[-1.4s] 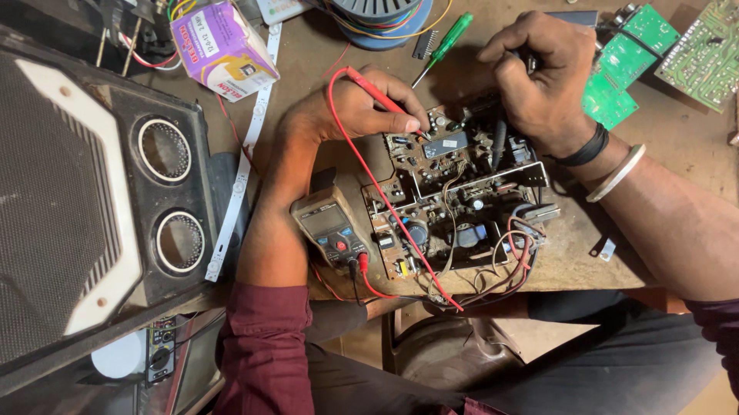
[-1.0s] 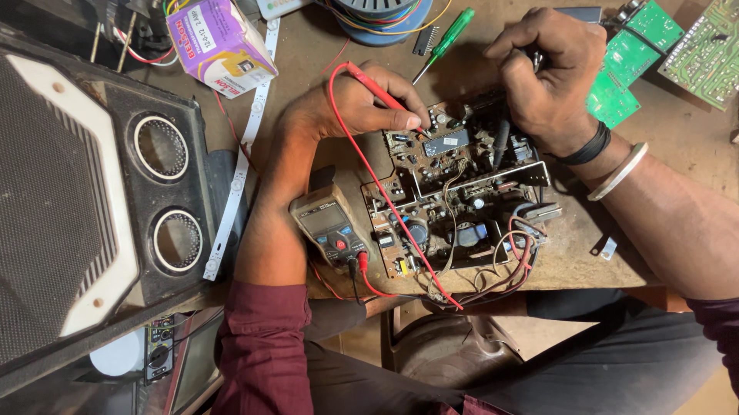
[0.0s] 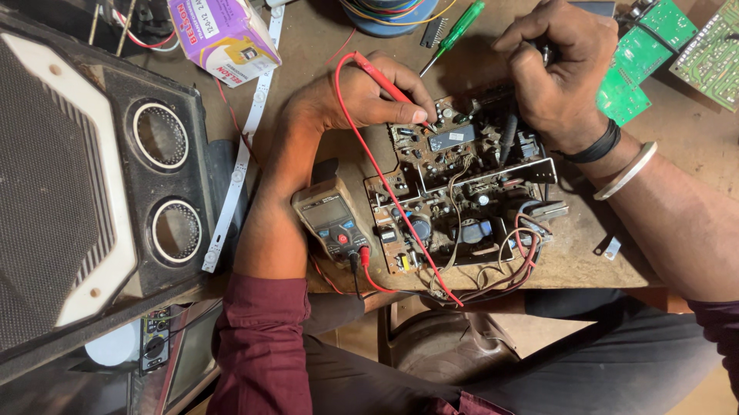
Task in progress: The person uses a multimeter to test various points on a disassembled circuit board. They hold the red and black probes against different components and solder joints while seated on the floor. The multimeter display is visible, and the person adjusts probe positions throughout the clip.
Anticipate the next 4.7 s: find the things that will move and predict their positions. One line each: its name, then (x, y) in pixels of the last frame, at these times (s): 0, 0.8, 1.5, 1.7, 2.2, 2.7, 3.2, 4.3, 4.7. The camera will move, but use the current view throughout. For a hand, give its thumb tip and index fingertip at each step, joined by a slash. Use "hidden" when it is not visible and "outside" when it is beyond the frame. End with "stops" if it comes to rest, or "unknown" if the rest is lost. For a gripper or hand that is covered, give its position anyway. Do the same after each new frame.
red multimeter probe: (391, 89) (364, 92) (370, 88) (373, 89) (380, 89) (382, 90) (377, 79) (389, 71) (391, 70)
left hand: (420, 122)/(429, 118) (396, 127)/(407, 121) (405, 128)/(419, 122) (407, 129)/(421, 122) (412, 128)/(426, 121) (409, 134)/(418, 117) (395, 122)/(404, 107) (400, 108)/(406, 102) (402, 91)/(409, 101)

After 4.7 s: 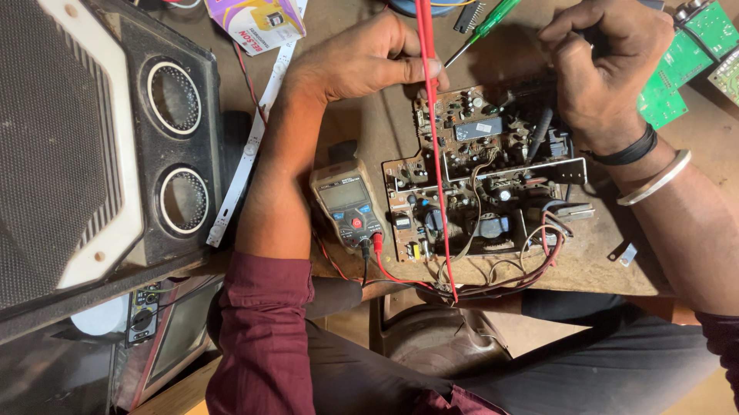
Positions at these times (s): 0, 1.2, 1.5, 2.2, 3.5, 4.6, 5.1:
left hand: (439, 73)/(441, 85) (435, 63)/(426, 65) (435, 74)/(429, 69) (436, 77)/(446, 67) (439, 80)/(445, 73) (443, 88)/(448, 81) (436, 90)/(441, 81)

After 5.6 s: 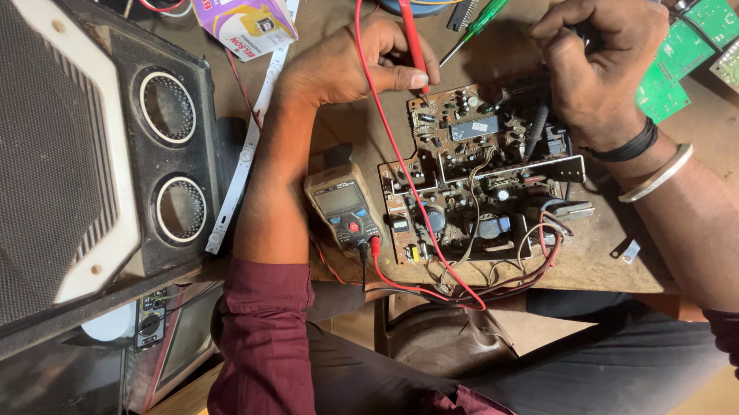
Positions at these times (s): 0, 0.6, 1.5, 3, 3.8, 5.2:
left hand: (426, 87)/(432, 79) (431, 88)/(445, 78) (441, 82)/(453, 69) (433, 87)/(443, 81) (438, 87)/(448, 80) (437, 93)/(447, 83)

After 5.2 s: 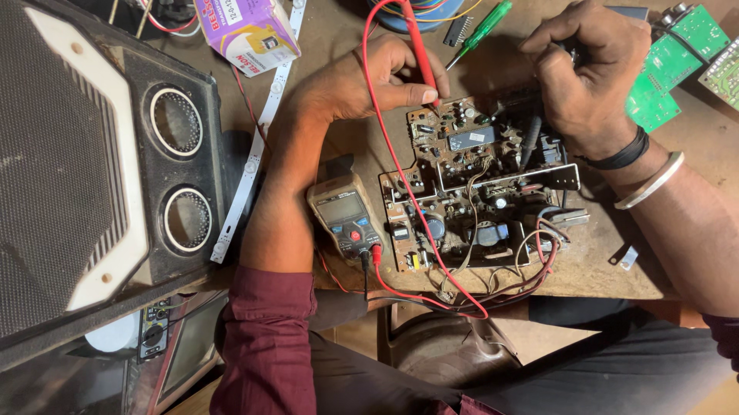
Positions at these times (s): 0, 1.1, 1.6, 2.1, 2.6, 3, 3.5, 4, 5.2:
red multimeter probe: (423, 60) (424, 61) (427, 61) (442, 39) (408, 94) (442, 87) (444, 98) (426, 98) (396, 87)
black multimeter probe: (533, 130) (534, 130) (534, 132) (538, 134) (542, 140) (575, 141) (549, 144) (541, 142) (524, 143)
left hand: (433, 103)/(443, 93) (436, 102)/(448, 94) (439, 102)/(452, 91) (442, 81)/(453, 76) (427, 117)/(453, 90) (456, 118)/(496, 81) (451, 114)/(465, 91) (426, 117)/(466, 91) (420, 123)/(434, 112)
right hand: (556, 42)/(540, 52) (558, 45)/(539, 53) (560, 49)/(539, 55) (558, 54)/(540, 54) (539, 59)/(528, 49) (585, 56)/(576, 46) (556, 67)/(545, 68) (551, 65)/(544, 54) (532, 63)/(524, 54)

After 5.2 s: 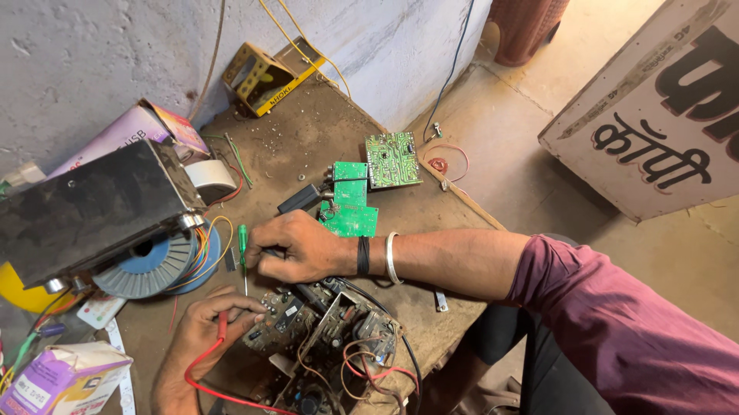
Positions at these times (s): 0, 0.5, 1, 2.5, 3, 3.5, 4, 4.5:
red multimeter probe: (224, 322) (226, 321) (223, 320) (234, 323) (235, 320) (244, 313) (250, 307) (256, 307)
black multimeter probe: (305, 294) (304, 293) (305, 291) (310, 293) (310, 292) (316, 285) (317, 273) (317, 273)
left hand: (262, 323)/(263, 309) (262, 322)/(261, 309) (260, 319)/(260, 308) (265, 320)/(267, 310) (266, 319)/(269, 309) (261, 312)/(268, 298) (261, 308)/(270, 298) (251, 314)/(267, 301)
right hand: (264, 262)/(256, 261) (263, 259)/(254, 260) (263, 260)/(255, 261) (271, 260)/(260, 260) (272, 259)/(261, 258) (271, 252)/(263, 251) (289, 232)/(279, 242) (290, 233)/(277, 243)

